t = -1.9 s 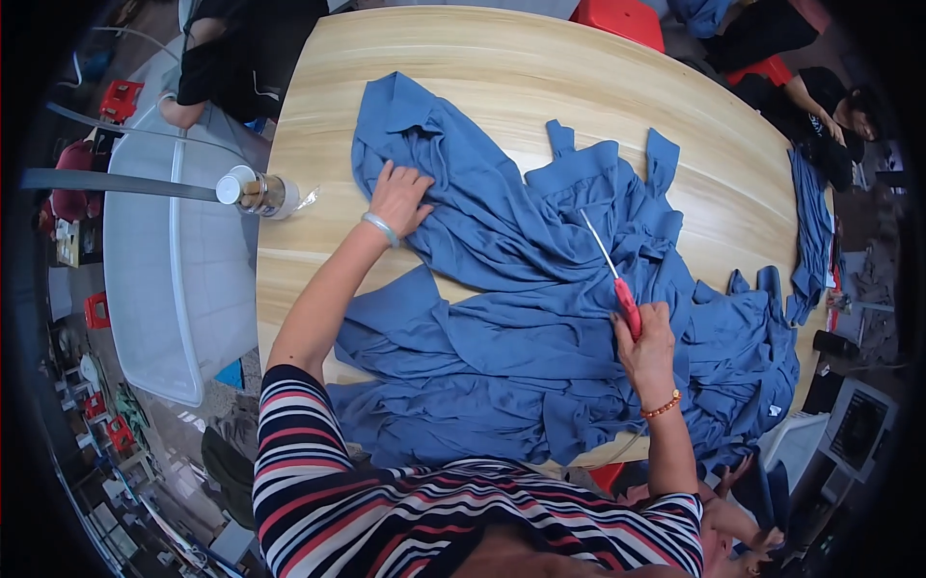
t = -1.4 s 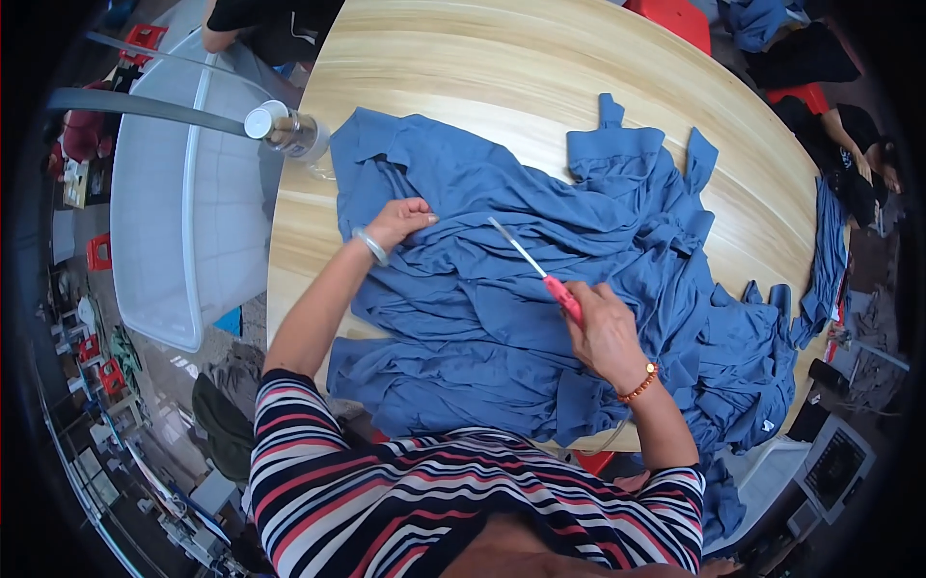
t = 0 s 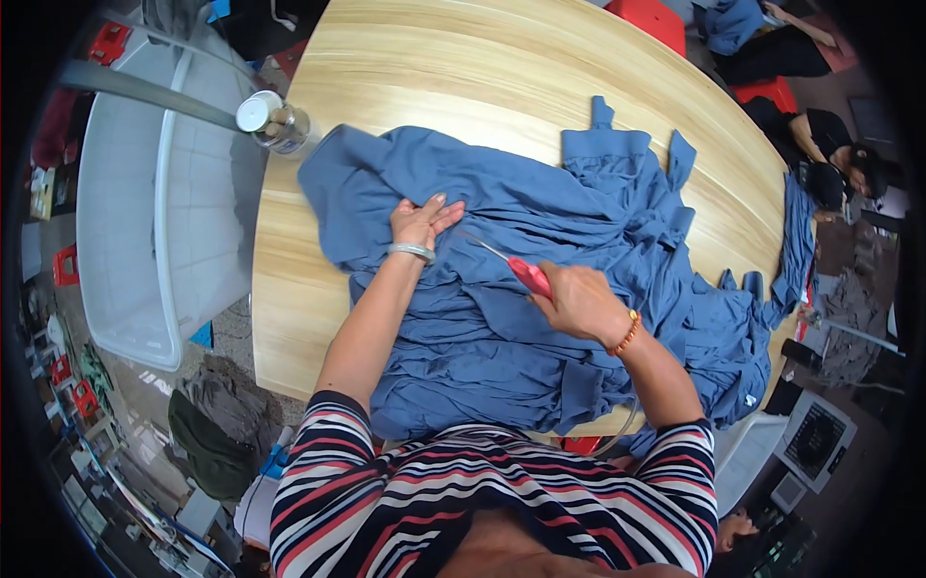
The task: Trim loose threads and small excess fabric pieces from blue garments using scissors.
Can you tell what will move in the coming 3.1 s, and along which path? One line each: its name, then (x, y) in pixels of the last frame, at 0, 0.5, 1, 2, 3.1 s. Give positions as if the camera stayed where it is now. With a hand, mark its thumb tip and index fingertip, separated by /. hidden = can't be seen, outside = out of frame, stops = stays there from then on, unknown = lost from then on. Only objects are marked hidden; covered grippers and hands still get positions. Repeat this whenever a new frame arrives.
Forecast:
red-handled thread trimming tool: (527, 273) (531, 306) (646, 357) (607, 462) (454, 427)
blue collared shirt: (485, 191) (487, 189) (486, 161) (509, 149) (509, 149)
left hand: (444, 194)/(434, 192) (438, 205)/(410, 177) (419, 182)/(423, 160) (467, 374)/(470, 358) (422, 401)/(438, 410)
right hand: (531, 293)/(540, 273) (539, 334)/(544, 311) (634, 370)/(638, 351) (593, 466)/(602, 449) (518, 456)/(519, 450)

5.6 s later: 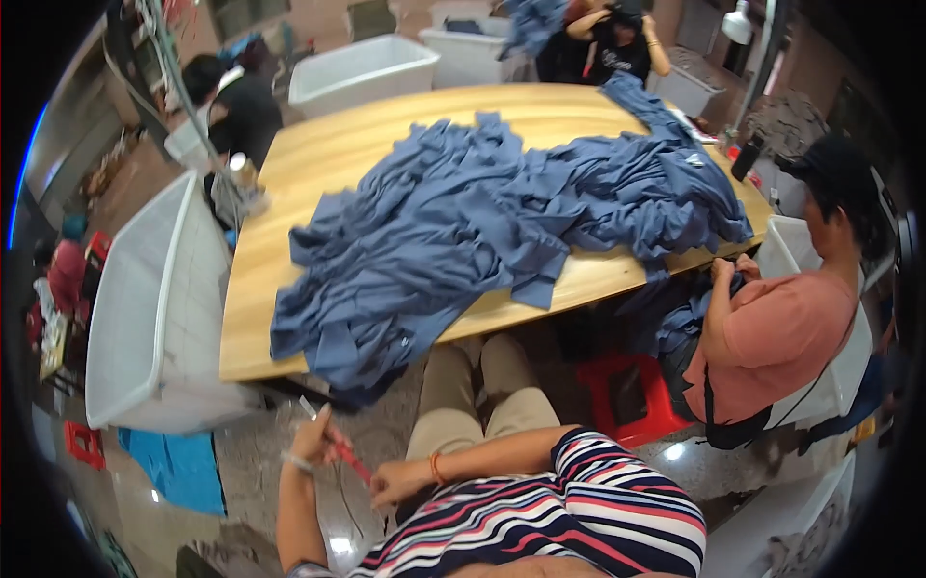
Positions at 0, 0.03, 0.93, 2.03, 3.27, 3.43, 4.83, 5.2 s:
red-handled thread trimming tool: (347, 455) (353, 457) (386, 437) hidden hidden hidden hidden hidden
blue collared shirt: (405, 253) (405, 253) (405, 253) (405, 253) (427, 278) (427, 284) (404, 293) (399, 296)
left hand: (323, 405)/(336, 438) (330, 404)/(342, 439) (371, 383)/(382, 410) (352, 403)/(357, 398) (333, 321)/(310, 291) (323, 322)/(308, 292) (303, 329)/(299, 302) (299, 331)/(295, 307)
right hand: (373, 508)/(381, 500) (373, 506)/(386, 500) (380, 454)/(393, 458) (451, 404)/(452, 410) (526, 231)/(512, 216) (533, 244)/(520, 229) (514, 268)/(508, 260) (509, 272)/(503, 264)

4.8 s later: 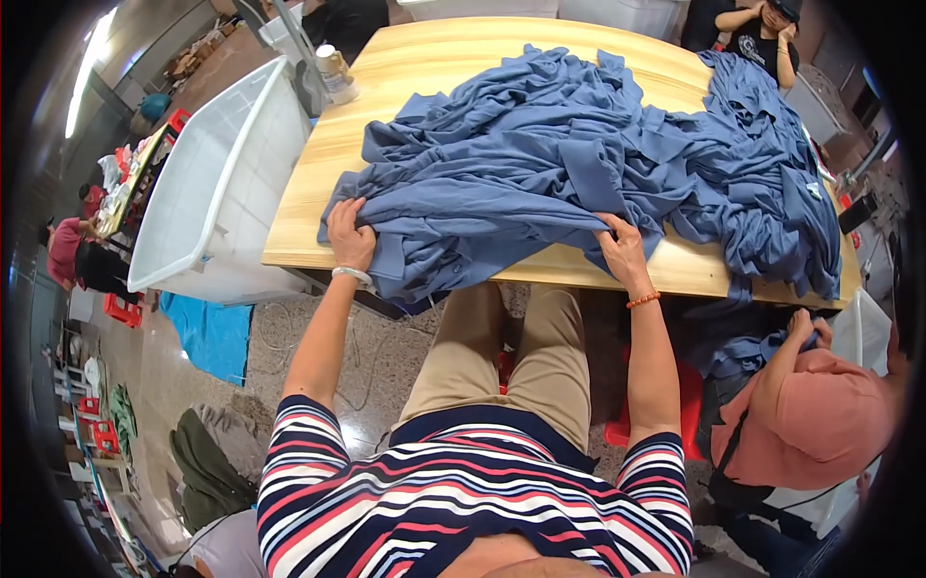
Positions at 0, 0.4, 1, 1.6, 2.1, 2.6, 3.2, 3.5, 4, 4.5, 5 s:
blue collared shirt: (477, 214) (474, 216) (481, 208) (478, 213) (494, 184) (503, 110) (501, 381) (496, 385) (499, 384) (506, 393) (497, 397)
left hand: (360, 226)/(362, 199) (355, 227)/(356, 202) (355, 216)/(355, 201) (358, 214)/(359, 202) (342, 192)/(343, 184) (250, 89)/(245, 77) (383, 345)/(377, 330) (425, 397)/(423, 378) (443, 367)/(443, 354) (449, 358)/(452, 338) (466, 361)/(468, 353)
right hand: (599, 225)/(595, 214) (592, 227)/(588, 217) (589, 226)/(585, 214) (604, 224)/(599, 215) (638, 144)/(631, 134) (788, 157)/(806, 129) (632, 305)/(635, 297) (554, 403)/(555, 371) (505, 384)/(516, 377) (475, 371)/(477, 367) (476, 360)/(479, 361)

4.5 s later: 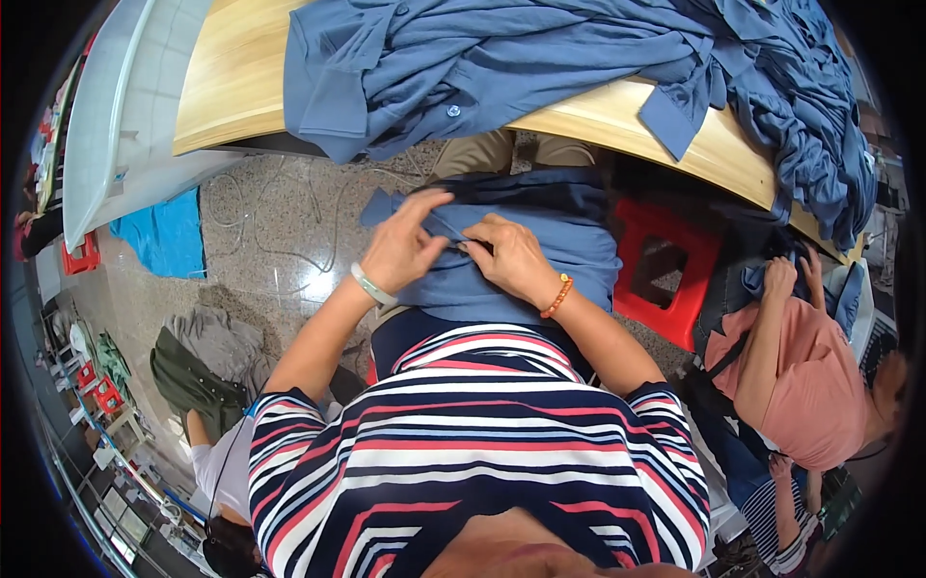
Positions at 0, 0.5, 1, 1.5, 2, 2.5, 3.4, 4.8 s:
blue collared shirt: (506, 267) (494, 271) (496, 266) (494, 261) (499, 254) (556, 244) (562, 245) (552, 240)
left hand: (433, 228)/(436, 201) (455, 228)/(457, 218) (465, 236)/(465, 218) (470, 237)/(474, 233) (472, 229)/(470, 234) (451, 225)/(457, 209) (445, 215)/(442, 210) (407, 215)/(411, 204)
right hand: (469, 243)/(470, 236) (470, 229)/(473, 229) (482, 210)/(483, 211) (486, 212)/(489, 205) (487, 228)/(488, 219) (469, 232)/(469, 220) (462, 222)/(462, 218) (423, 223)/(422, 215)

